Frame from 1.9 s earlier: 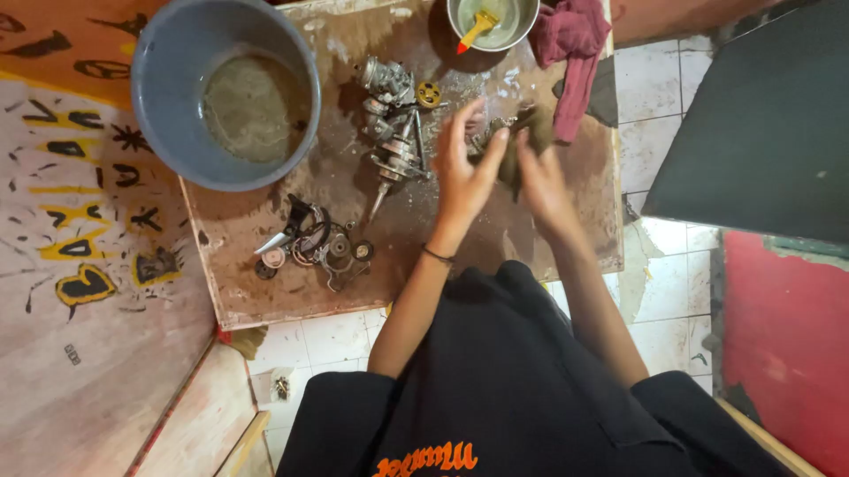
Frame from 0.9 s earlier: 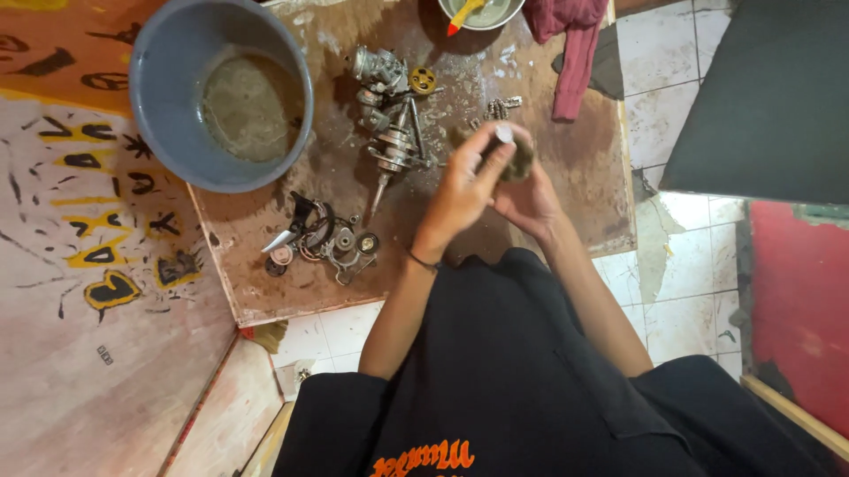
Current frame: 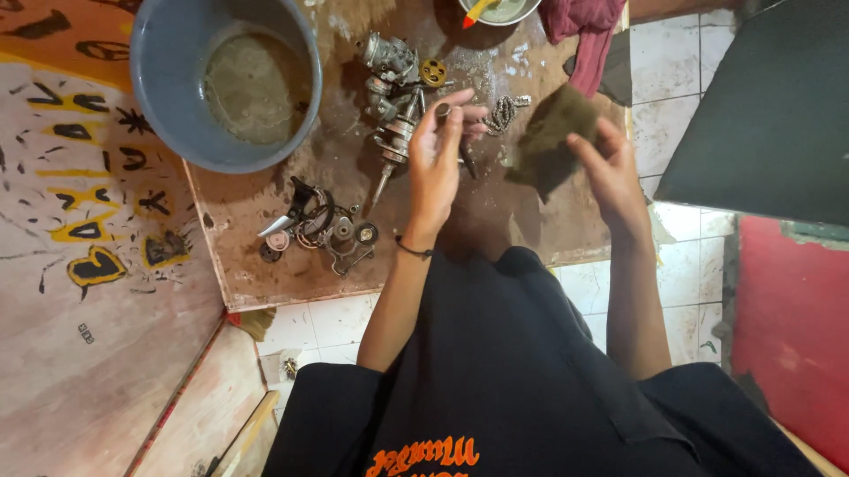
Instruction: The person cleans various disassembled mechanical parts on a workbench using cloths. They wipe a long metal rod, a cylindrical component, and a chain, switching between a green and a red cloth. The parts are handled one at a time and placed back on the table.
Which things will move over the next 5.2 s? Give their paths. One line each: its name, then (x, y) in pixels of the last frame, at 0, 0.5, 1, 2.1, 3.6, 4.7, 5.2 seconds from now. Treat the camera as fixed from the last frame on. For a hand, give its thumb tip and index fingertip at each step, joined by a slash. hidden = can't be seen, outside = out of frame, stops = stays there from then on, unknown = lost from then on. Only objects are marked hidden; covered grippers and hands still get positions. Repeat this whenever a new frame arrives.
olive green cloth: (552, 140) (523, 161) (516, 76) (527, 97) (548, 195) (472, 155) (441, 117)
short metal shaft with flanged head: (459, 140) (480, 149) (475, 126) (475, 98) (399, 116) (540, 92) (492, 101)
left hand: (457, 111)/(471, 93) (433, 66)/(463, 96) (452, 74)/(475, 87) (456, 33)/(467, 70) (273, 28)/(300, 77) (473, 154)/(484, 119) (478, 125)/(473, 83)
right hand: (573, 136)/(573, 115) (519, 175)/(504, 159) (513, 171)/(505, 144) (501, 150)/(507, 133) (585, 170)/(554, 167) (549, 131)/(521, 141) (502, 143)/(509, 142)

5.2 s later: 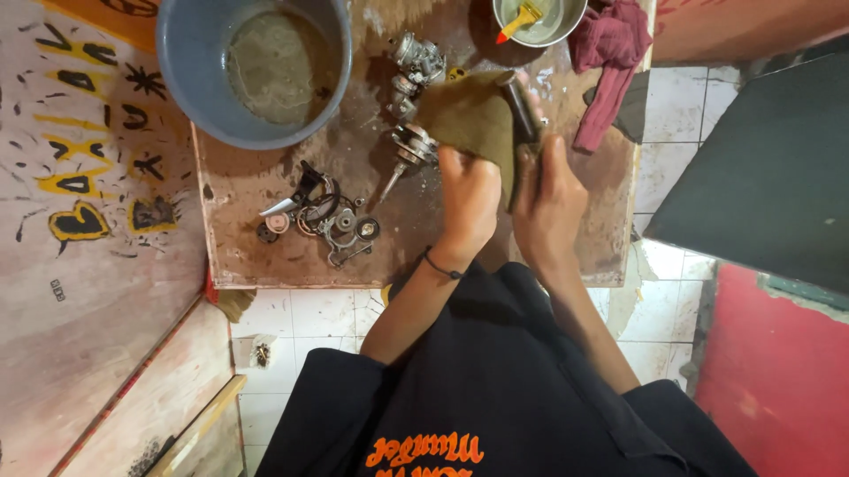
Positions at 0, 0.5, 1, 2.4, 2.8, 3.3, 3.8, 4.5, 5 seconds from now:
olive green cloth: (471, 119) (487, 100) (475, 98) (490, 138) (526, 170) (498, 168) (490, 191) (552, 229) (532, 230)
short metal shaft with flanged head: (521, 111) (502, 116) hidden (529, 136) (544, 130) (561, 125) (480, 168) (352, 208) (362, 209)
left hand: (506, 132)/(508, 91) (496, 133)/(507, 122) (487, 112)/(510, 93) (517, 161)/(528, 124) (508, 178)/(521, 164) (487, 169)/(489, 148) (464, 135)/(483, 125) (348, 169)/(344, 162) (390, 173)/(379, 149)
right hand: (525, 153)/(531, 153) (514, 174)/(527, 154) (506, 172)/(504, 153) (511, 180)/(505, 194) (520, 206)/(499, 209) (553, 166)/(528, 184) (489, 203)/(489, 195) (562, 209)/(553, 229) (560, 224)/(546, 222)

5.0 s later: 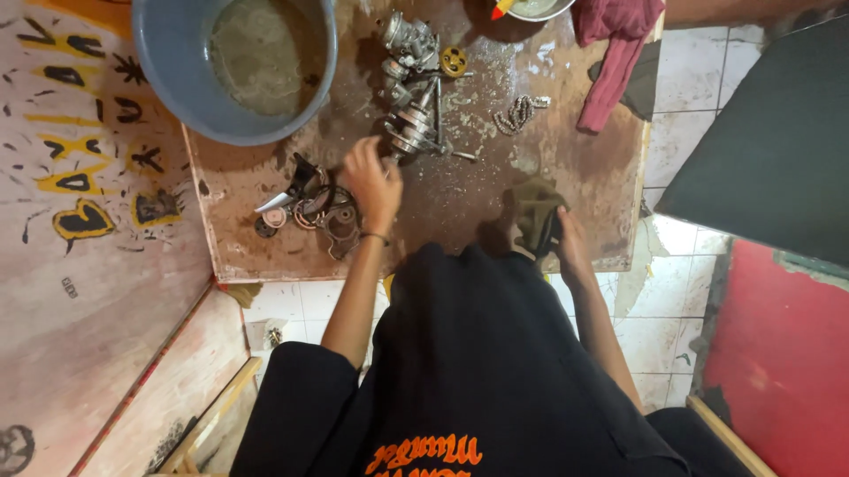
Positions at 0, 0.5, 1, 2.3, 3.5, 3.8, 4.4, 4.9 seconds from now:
olive green cloth: (535, 215) (543, 211) (541, 217) (541, 127) (545, 118) (697, 34) (613, 109) (742, 43)
long metal rod: (439, 111) (439, 111) (448, 103) (618, 98) (657, 85) (655, 124) (716, 65) (717, 116)
left hand: (384, 160)/(370, 135) (469, 154)/(462, 129) (448, 120)/(440, 114) (552, 160)/(550, 154) (569, 167)/(573, 161) (573, 173)/(580, 186) (578, 164)/(582, 181) (579, 163)/(583, 172)
right hand: (564, 208)/(549, 206) (573, 209)/(557, 212) (570, 217)/(556, 220) (583, 132)/(570, 127) (629, 113)/(615, 89) (780, 32)/outside (708, 93)/(707, 49) outside

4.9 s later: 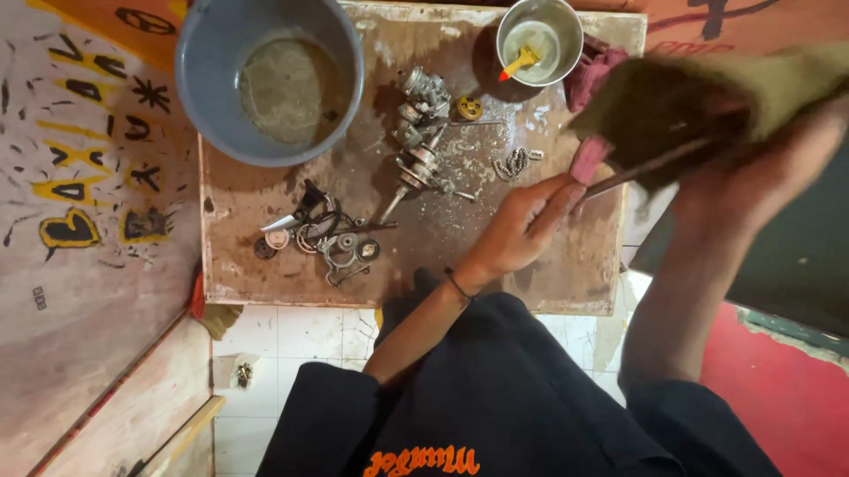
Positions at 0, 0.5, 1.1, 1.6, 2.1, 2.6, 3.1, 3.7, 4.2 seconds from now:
olive green cloth: (703, 109) (742, 88) (482, 183) (489, 195) (524, 163) (472, 217) (496, 211) (480, 184) (475, 144)
long metal rod: (690, 148) (682, 161) (501, 163) (516, 141) (587, 105) (474, 175) (486, 177) (527, 162) (493, 167)
left hand: (578, 193)/(580, 203) (548, 186)/(564, 205) (481, 194)/(496, 177) (465, 198)/(470, 178) (479, 194)/(470, 167) (449, 82)/(452, 142) (474, 120)/(478, 159) (488, 190)/(507, 162) (475, 146)/(479, 125)
right hand: (798, 113)/(771, 76) (761, 140)/(748, 93) (499, 201)/(494, 201) (498, 194)/(487, 182) (546, 165)/(529, 167) (490, 218)/(482, 213) (501, 199)/(495, 213) (543, 167)/(517, 185) (493, 190)/(497, 181)

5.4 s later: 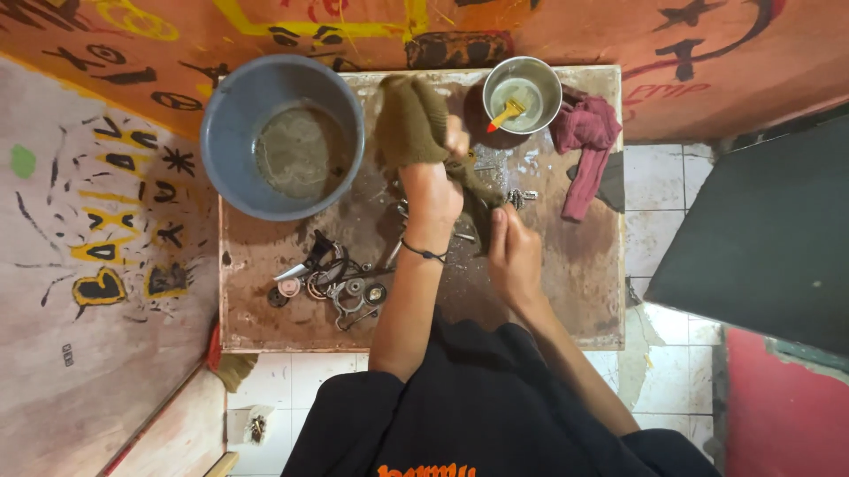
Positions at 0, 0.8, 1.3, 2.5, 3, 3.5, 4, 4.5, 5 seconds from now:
olive green cloth: (422, 130) (437, 145) (440, 168) (452, 158) (493, 177) (489, 209) (514, 146) (453, 244) (462, 222)
long metal rod: (464, 172) (470, 191) (466, 201) (477, 178) (513, 105) (461, 122) (444, 123) (434, 137) (437, 137)
left hand: (419, 111)/(431, 122) (416, 107)/(443, 119) (429, 140)/(449, 157) (401, 98)/(422, 119) (489, 189)/(494, 172) (452, 99)/(467, 83) (440, 91)/(442, 137) (407, 38)/(410, 83) (408, 52)/(408, 98)
right hand: (500, 212)/(501, 219) (492, 223)/(499, 237) (505, 236)/(498, 257) (506, 234)/(514, 225) (538, 193)/(513, 192) (506, 195)/(506, 211) (495, 174)/(508, 168) (464, 185)/(454, 195) (466, 177)/(455, 189)

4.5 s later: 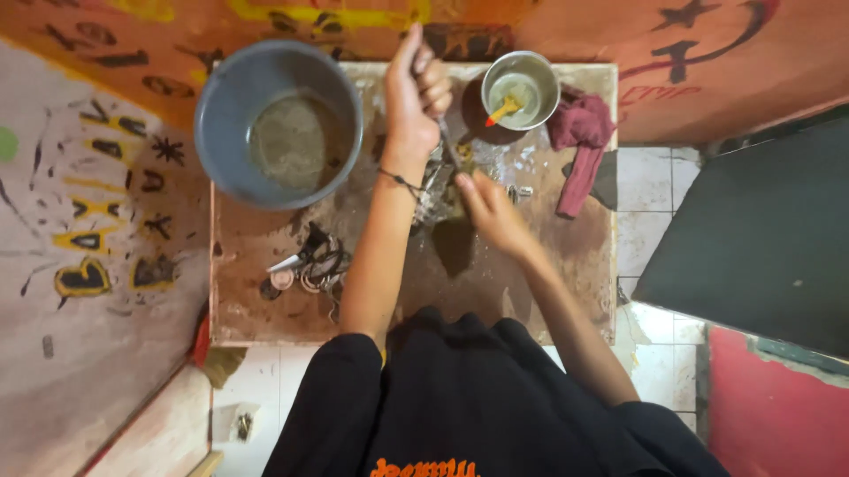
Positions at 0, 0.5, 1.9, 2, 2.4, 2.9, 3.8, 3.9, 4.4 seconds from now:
olive green cloth: (455, 236) (465, 213) (453, 240) (460, 249) (459, 267) (468, 249) (497, 205) (497, 212) (525, 175)
long metal rod: (439, 126) (443, 126) (424, 188) (423, 188) (428, 199) (466, 192) (509, 224) (501, 224) (514, 222)
left hand: (415, 23)/(417, 70) (416, 37)/(415, 85) (386, 118)/(396, 155) (375, 110)/(381, 147) (397, 156)/(417, 176) (467, 203)/(482, 209) (493, 247)/(497, 252) (490, 245)/(496, 250) (494, 266)/(497, 278)
right hand: (468, 176)/(457, 187) (470, 168)/(458, 180) (447, 214)/(452, 231) (455, 221)/(459, 240) (451, 241)/(449, 257) (470, 233)/(476, 250) (541, 166)/(524, 161) (548, 174)/(534, 157) (561, 157)/(536, 160)

